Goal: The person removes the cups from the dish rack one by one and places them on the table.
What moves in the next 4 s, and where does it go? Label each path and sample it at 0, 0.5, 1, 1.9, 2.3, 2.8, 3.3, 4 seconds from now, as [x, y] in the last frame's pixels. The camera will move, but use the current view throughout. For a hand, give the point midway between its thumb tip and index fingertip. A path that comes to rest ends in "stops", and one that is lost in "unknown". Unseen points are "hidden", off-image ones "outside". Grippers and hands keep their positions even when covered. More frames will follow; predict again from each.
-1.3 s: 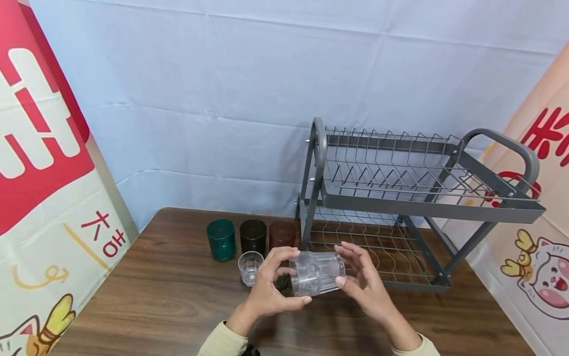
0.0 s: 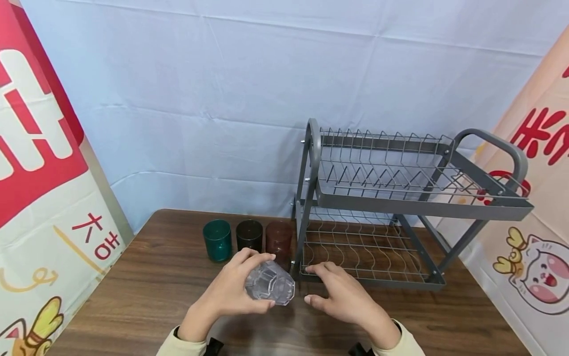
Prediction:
tall clear faceted cup: [270, 283] [253, 288] [244, 286] [221, 275] [218, 270] stops
left hand: [281, 280] [268, 284] [258, 282] [236, 271] [232, 265] [231, 260] stops
right hand: [312, 283] [302, 281] [294, 279] [274, 275] [268, 272] stops

